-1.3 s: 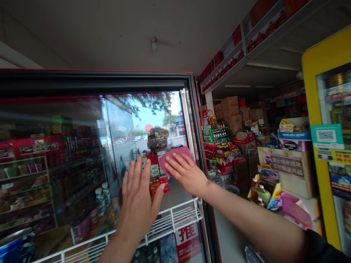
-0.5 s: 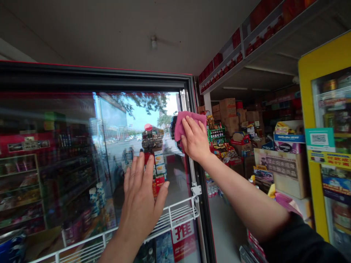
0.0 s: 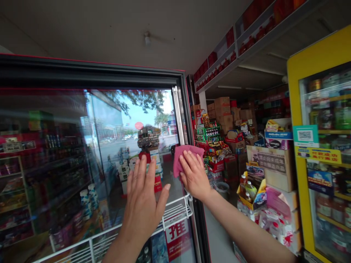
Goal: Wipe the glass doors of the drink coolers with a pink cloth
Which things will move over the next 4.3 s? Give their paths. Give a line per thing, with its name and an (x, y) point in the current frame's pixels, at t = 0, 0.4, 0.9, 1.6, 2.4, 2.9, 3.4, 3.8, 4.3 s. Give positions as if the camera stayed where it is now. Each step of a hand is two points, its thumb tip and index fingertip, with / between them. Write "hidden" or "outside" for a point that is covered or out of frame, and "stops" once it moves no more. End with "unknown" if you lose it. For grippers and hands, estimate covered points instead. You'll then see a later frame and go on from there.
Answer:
pink cloth: (186, 158) (185, 144) (178, 92) (181, 115) (182, 113) (182, 123) (182, 119) (190, 162) (190, 171)
red-framed glass cooler door: (99, 175) (93, 175) (80, 176) (72, 178) (71, 178) (75, 183) (97, 181) (102, 179) hidden
left hand: (164, 184)/(154, 160) (159, 182)/(150, 158) (146, 181)/(135, 157) (139, 188)/(124, 164) (139, 190)/(126, 166) (147, 195)/(134, 170) (154, 200)/(141, 175) (158, 204)/(145, 177) unknown
right hand: (183, 171)/(180, 154) (179, 157)/(177, 139) (173, 98)/(181, 82) (179, 118)/(184, 104) (183, 117)/(184, 102) (179, 130)/(187, 114) (179, 129)/(183, 111) (189, 173)/(190, 157) (189, 181)/(192, 163)

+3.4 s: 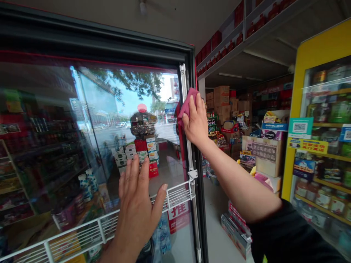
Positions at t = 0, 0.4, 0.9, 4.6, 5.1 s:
pink cloth: (189, 104) (194, 148) (193, 157) hidden hidden
right hand: (184, 114)/(190, 95) (192, 159)/(196, 144) (192, 166)/(196, 150) unknown

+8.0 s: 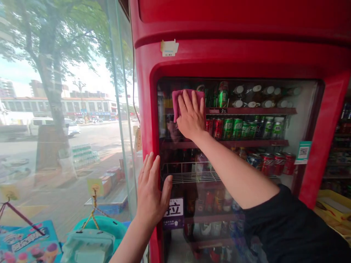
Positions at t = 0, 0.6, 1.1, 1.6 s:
pink cloth: (188, 102) (180, 160) (218, 131) (233, 141)
red-framed glass cooler door: (230, 175) (225, 166) stops
left hand: (168, 178)/(160, 157) (172, 174)/(167, 156) (181, 172)/(175, 152) (199, 177)/(192, 157)
right hand: (179, 118)/(177, 99) (167, 176)/(160, 164) (208, 137)/(219, 123) (222, 150)/(226, 135)

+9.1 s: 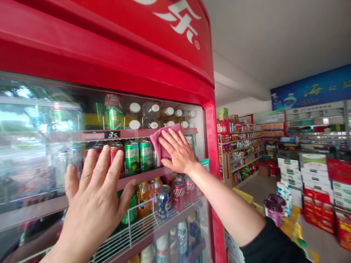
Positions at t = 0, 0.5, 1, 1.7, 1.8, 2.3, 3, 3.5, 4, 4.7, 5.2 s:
pink cloth: (166, 142) (140, 120) (181, 120) (151, 128) (167, 126) outside outside outside outside outside (162, 201)
left hand: (130, 181)/(121, 152) (101, 181)/(82, 148) (3, 202)/outside outside outside unknown
right hand: (161, 157)/(160, 136) (130, 136)/(134, 112) (170, 125)/(183, 114) (140, 139)/(151, 120) (157, 131)/(172, 120) outside outside outside outside outside (148, 215)/(164, 192)

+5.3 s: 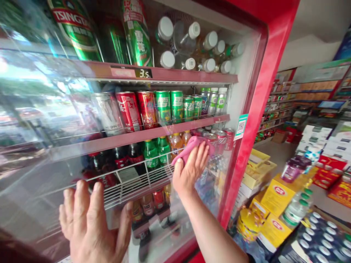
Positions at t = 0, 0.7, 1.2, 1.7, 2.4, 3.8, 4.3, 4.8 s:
pink cloth: (192, 149) (214, 142) (204, 146) (174, 152) (134, 163) outside outside outside
left hand: (126, 203)/(97, 186) (158, 189)/(142, 171) (170, 186)/(161, 167) (161, 174)/(142, 153) (97, 206)/(39, 195) (25, 255)/outside unknown
right hand: (180, 161)/(197, 144) (203, 151)/(219, 138) (192, 158)/(196, 139) (162, 170)/(162, 150) (118, 183)/(117, 157) outside outside outside

